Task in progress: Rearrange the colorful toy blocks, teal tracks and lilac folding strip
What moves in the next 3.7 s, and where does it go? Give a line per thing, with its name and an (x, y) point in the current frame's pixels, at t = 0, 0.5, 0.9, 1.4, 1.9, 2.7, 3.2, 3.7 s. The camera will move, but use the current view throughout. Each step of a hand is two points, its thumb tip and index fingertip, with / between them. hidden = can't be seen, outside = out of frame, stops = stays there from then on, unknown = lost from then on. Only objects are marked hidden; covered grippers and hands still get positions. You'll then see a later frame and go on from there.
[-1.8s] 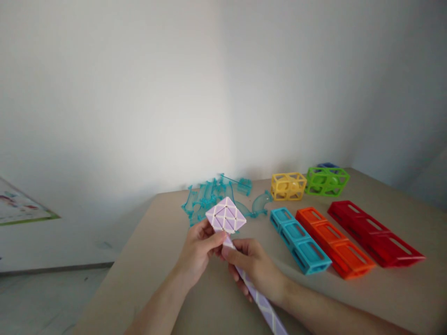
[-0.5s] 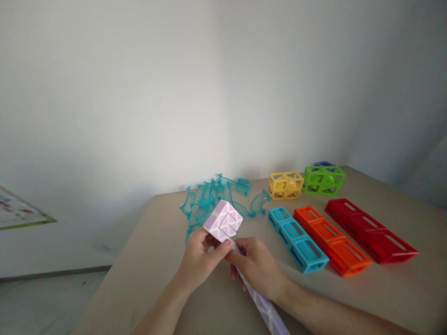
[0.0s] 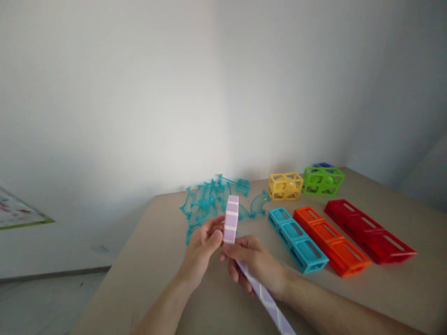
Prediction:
lilac folding strip: (230, 237) (229, 241) (229, 241) (231, 234) (225, 231) (231, 236) (239, 251) (230, 243)
left hand: (226, 235)/(231, 226) (225, 239)/(231, 237) (225, 245)/(234, 232) (238, 243)/(240, 240) (227, 234)/(230, 228) (223, 238)/(223, 235) (221, 246)/(226, 247) (209, 228)/(213, 221)
right hand: (224, 245)/(223, 263) (222, 254)/(223, 274) (221, 258)/(224, 276) (223, 259)/(221, 266) (223, 251)/(228, 265) (230, 249)/(217, 262) (235, 252)/(227, 267) (233, 235)/(219, 259)

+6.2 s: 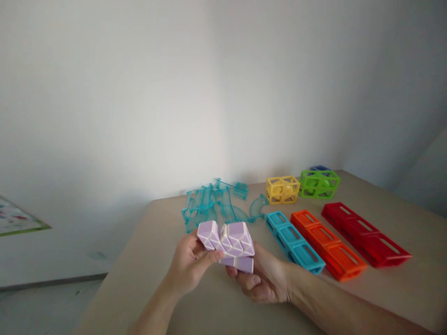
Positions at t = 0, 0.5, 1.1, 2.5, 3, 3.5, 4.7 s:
lilac folding strip: (228, 245) (218, 233) (220, 231) (264, 270) (273, 275) stops
left hand: (220, 251)/(216, 239) (215, 233)/(215, 228) (216, 234)/(215, 224) (248, 266)/(240, 250) (258, 299)/(260, 277) (226, 249)/(223, 256) unknown
right hand: (231, 255)/(233, 274) (224, 253)/(223, 241) (224, 243)/(224, 238) unknown

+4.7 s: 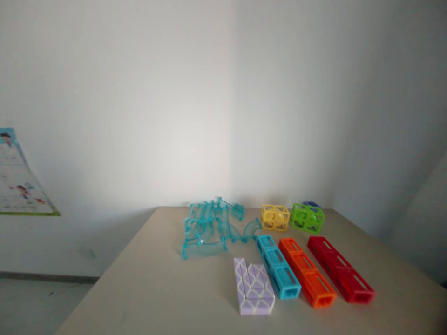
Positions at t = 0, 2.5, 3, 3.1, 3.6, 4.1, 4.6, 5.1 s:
teal S-curved track: (205, 248) (205, 248) (205, 248) (205, 248) (205, 248) (218, 260) (214, 263) (194, 266)

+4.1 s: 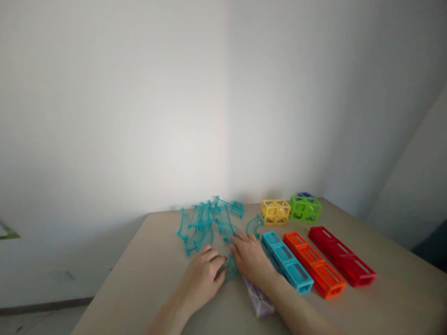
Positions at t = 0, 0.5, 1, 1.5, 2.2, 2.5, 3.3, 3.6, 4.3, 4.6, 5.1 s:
teal S-curved track: (226, 268) (221, 270) (205, 278) (196, 289) (221, 270) (215, 271) (222, 288) stops
teal straight track: (184, 223) (184, 223) (184, 223) (170, 220) (186, 242) (186, 259) (203, 288) (203, 289) (203, 286) (207, 289) (208, 286)
left hand: (223, 270)/(228, 261) (225, 283)/(227, 270) (178, 232)/(169, 232) (170, 231)/(172, 233) (194, 243)/(196, 229) (192, 233)/(203, 248) (218, 249)/(219, 270) (215, 248)/(216, 266) (200, 237)/(218, 251) (216, 246)/(218, 255) (211, 262)/(221, 246)
right hand: (234, 244)/(229, 241) (236, 249)/(228, 242) (213, 286)/(204, 277) (198, 314)/(184, 284) (219, 271)/(214, 283) (219, 253)/(215, 268) (220, 253)/(219, 281) (217, 255)/(219, 286) (217, 252)/(215, 282) (217, 251)/(216, 280) (219, 260)/(219, 288)

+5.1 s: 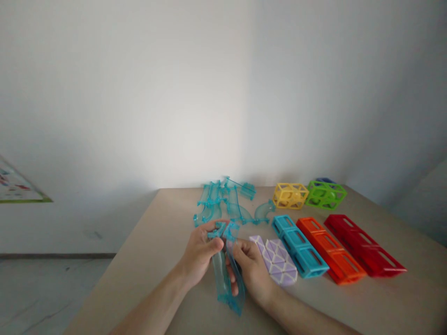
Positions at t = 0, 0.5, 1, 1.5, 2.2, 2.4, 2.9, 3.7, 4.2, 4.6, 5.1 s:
teal S-curved track: (237, 269) (235, 269) (235, 266) (233, 266) (229, 268) (229, 267) (232, 263) (248, 237) (247, 231) stops
teal straight track: (221, 267) (215, 264) (209, 259) (207, 258) (203, 259) (203, 257) (194, 252) (194, 271) (199, 271) stops
left hand: (222, 240)/(231, 225) (224, 245)/(227, 224) (218, 229)/(221, 222) (215, 220)/(219, 222) (209, 215)/(218, 231) (207, 215)/(217, 231) (209, 212)/(213, 230) (222, 231)/(227, 261) (225, 230)/(233, 258) (225, 228)/(234, 256) (225, 229)/(233, 254)
right hand: (229, 238)/(228, 263) (226, 243)/(226, 268) (229, 236)/(220, 252) (234, 234)/(217, 246) (233, 235)/(218, 258) (233, 235)/(223, 260) (224, 242)/(224, 258) (253, 228)/(241, 232) (253, 222)/(240, 222) stops

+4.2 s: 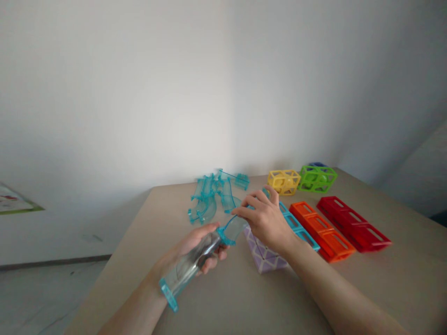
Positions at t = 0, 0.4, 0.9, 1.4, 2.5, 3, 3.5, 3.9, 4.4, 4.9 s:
teal S-curved track: (240, 221) (239, 220) (238, 220) (232, 201) (240, 195) (235, 197) (235, 197) (236, 197) (236, 197) (231, 199)
teal straight track: (194, 263) (196, 262) (197, 263) (195, 259) (212, 260) (210, 265) (211, 266) (214, 265) (214, 267) (213, 272)
left hand: (218, 221)/(227, 248) (218, 220)/(228, 246) (218, 221)/(227, 244) (211, 219)/(216, 233) (215, 223)/(224, 223) (219, 223)/(223, 229) (219, 223)/(224, 230) (211, 215)/(222, 225) (219, 225)/(226, 227) (218, 223)/(223, 230)
right hand: (245, 211)/(232, 213) (245, 211)/(232, 212) (243, 210)/(232, 210) (255, 199)/(253, 183) (230, 220)/(233, 202) (225, 220)/(227, 207) (224, 221)/(227, 210) (227, 219)/(229, 208) (227, 219)/(229, 207) (225, 223)/(225, 210)

